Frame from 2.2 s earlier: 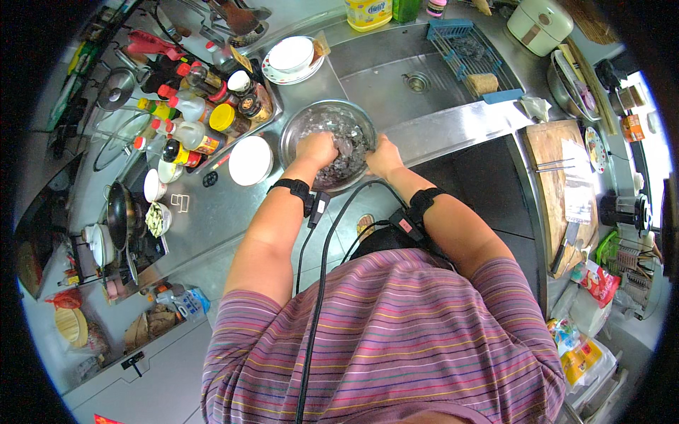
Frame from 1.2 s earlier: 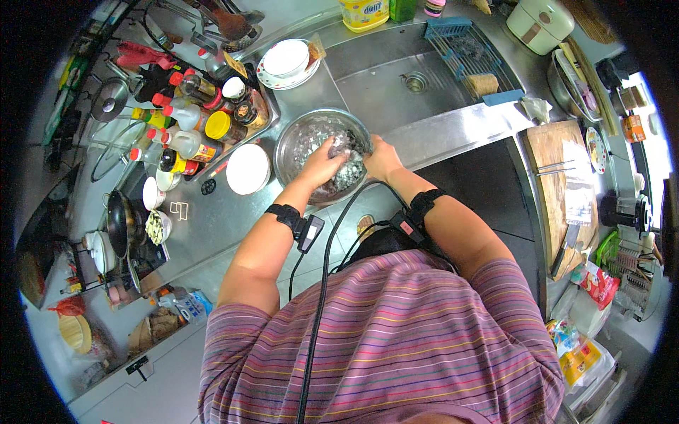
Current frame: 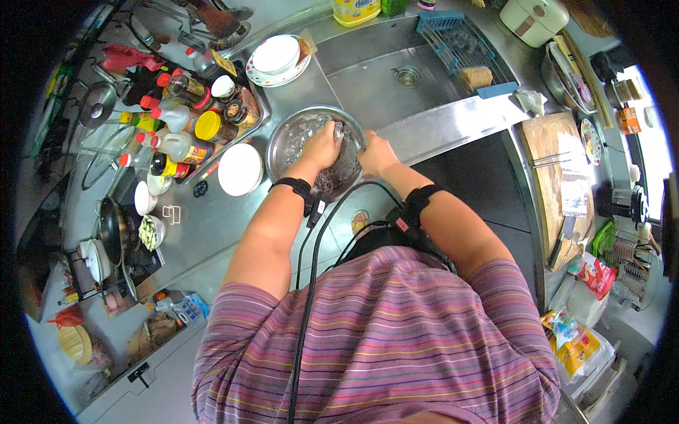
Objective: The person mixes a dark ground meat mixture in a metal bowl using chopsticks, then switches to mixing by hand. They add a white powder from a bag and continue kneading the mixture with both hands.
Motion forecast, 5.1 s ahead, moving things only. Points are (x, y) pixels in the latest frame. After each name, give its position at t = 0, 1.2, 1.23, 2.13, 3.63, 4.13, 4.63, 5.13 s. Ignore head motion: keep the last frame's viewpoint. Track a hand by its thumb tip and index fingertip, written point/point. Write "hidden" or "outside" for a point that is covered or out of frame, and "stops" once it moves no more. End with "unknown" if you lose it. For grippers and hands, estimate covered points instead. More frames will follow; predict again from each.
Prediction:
left hand: (342, 140)/(333, 128) (358, 163)/(338, 144) (358, 167)/(343, 146) (347, 154)/(350, 135) (346, 175)/(348, 148) (344, 161)/(348, 147) (342, 136)/(333, 126) (329, 161)/(303, 150)
right hand: (361, 149)/(363, 138) (362, 154)/(372, 151) (362, 153)/(372, 150) (362, 151)/(368, 142) (368, 138)/(373, 119) (371, 146)/(374, 127) (374, 151)/(379, 137) (365, 148)/(373, 146)

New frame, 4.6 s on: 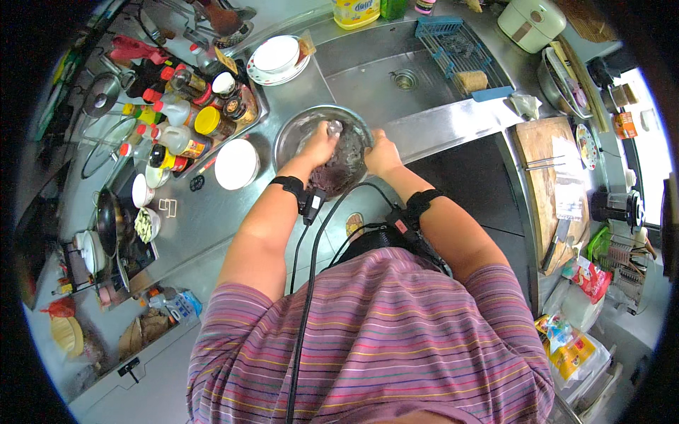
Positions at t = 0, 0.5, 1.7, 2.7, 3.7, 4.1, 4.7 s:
left hand: (337, 136)/(330, 126) (324, 159)/(299, 148) (332, 158)/(341, 150) (352, 149)/(349, 135) (344, 141)/(346, 139) (348, 144)/(350, 134) (352, 132)/(339, 126)
right hand: (368, 151)/(373, 137) (359, 148)/(367, 146) (354, 157)/(358, 152) (356, 152)/(360, 149) (360, 156)/(367, 151) (363, 151)/(370, 145) (361, 155)/(367, 145)

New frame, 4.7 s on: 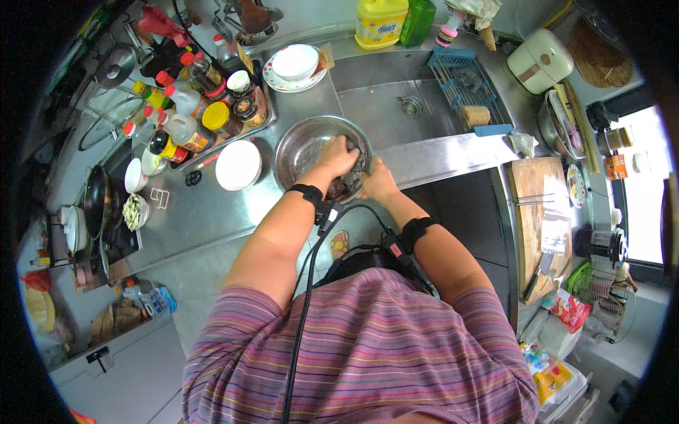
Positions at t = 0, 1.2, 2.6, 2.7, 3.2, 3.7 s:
dark purplish dough-like mixture: (344, 174) (344, 185) (337, 181) (337, 181) (338, 186) (323, 183)
left hand: (357, 151)/(343, 143) (351, 166)/(348, 159) (350, 175)/(344, 164) (351, 179)/(348, 164) (345, 162)/(338, 162) (333, 136)/(332, 142)

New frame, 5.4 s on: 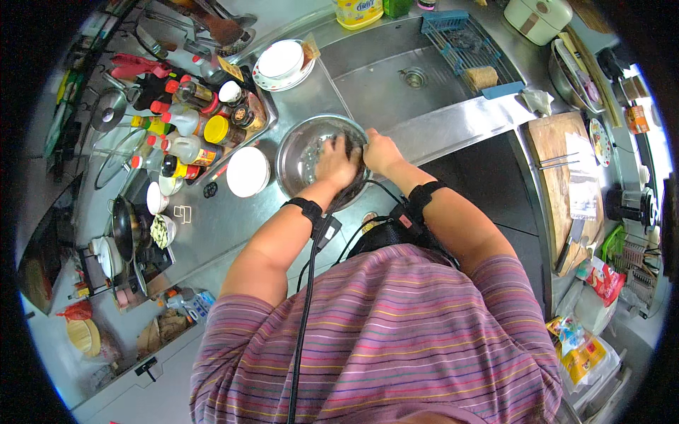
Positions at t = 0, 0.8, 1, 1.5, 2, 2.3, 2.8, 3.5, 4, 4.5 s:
stainless steel mixing bowl: (325, 162) (327, 164) (328, 163) (327, 163) (340, 160) (338, 156) (335, 159) (330, 160) (326, 163) (328, 165)
dark purplish dough-like mixture: (346, 167) (353, 167) (342, 165) (348, 166) (347, 157) (348, 159) (344, 178) (345, 177) (338, 169) (341, 187)
left hand: (357, 152)/(341, 138) (351, 137)/(341, 141) (342, 145)/(327, 135) (348, 144)/(343, 134) (344, 146)/(327, 127) (356, 141)/(339, 124) (359, 185)/(361, 171) (340, 190)/(357, 166) (335, 154)/(330, 138) (340, 189)/(356, 179)
right hand: (366, 146)/(370, 136) (366, 148)/(371, 137) (368, 150)/(375, 136) (367, 150)/(366, 136) (376, 148)/(383, 132) (380, 151)/(385, 134) (378, 153)/(382, 136) (366, 148)/(376, 125) (364, 157)/(373, 142) (370, 151)/(375, 137)

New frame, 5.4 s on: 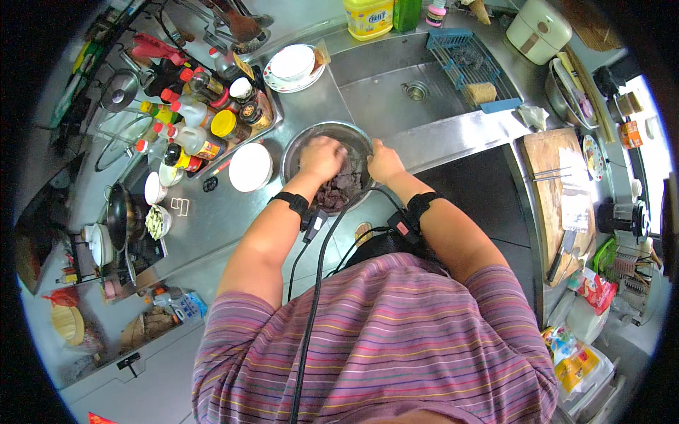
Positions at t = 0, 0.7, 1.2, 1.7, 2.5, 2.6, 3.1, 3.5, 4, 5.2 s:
stainless steel mixing bowl: (329, 169) (325, 170) (324, 172) (325, 168) (326, 165) (327, 166) (325, 171) (325, 170) (342, 155) (334, 166)
dark purplish dough-like mixture: (335, 183) (338, 186) (342, 187) (343, 178) (338, 179) (340, 177) (337, 183) (337, 179) (345, 165) (346, 168)
left hand: (342, 152)/(334, 145) (344, 185)/(337, 172) (353, 197)/(360, 180) (359, 173)/(357, 170) (342, 165)/(341, 157) (346, 166)/(345, 155) (355, 185)/(356, 173) (356, 175)/(353, 169) (359, 180)/(363, 155) (359, 151)/(348, 152)
right hand: (370, 158)/(375, 143) (366, 157)/(371, 146) (368, 160)/(370, 150) (367, 158)/(371, 148) (367, 154)/(373, 143) (366, 154)/(372, 143) (365, 161)/(368, 149) (365, 158)/(370, 149) (372, 175)/(378, 174) (375, 163)/(381, 158)

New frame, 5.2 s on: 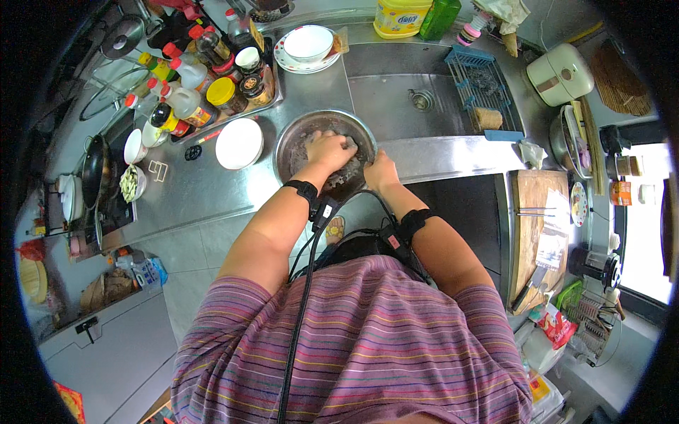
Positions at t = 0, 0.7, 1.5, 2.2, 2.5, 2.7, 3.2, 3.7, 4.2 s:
left hand: (354, 149)/(342, 146) (317, 177)/(310, 148) (350, 153)/(341, 137) (349, 148)/(341, 148) (350, 144)/(342, 147) (349, 134)/(340, 135) (316, 185)/(305, 147) (305, 179)/(298, 171) (336, 158)/(319, 153)

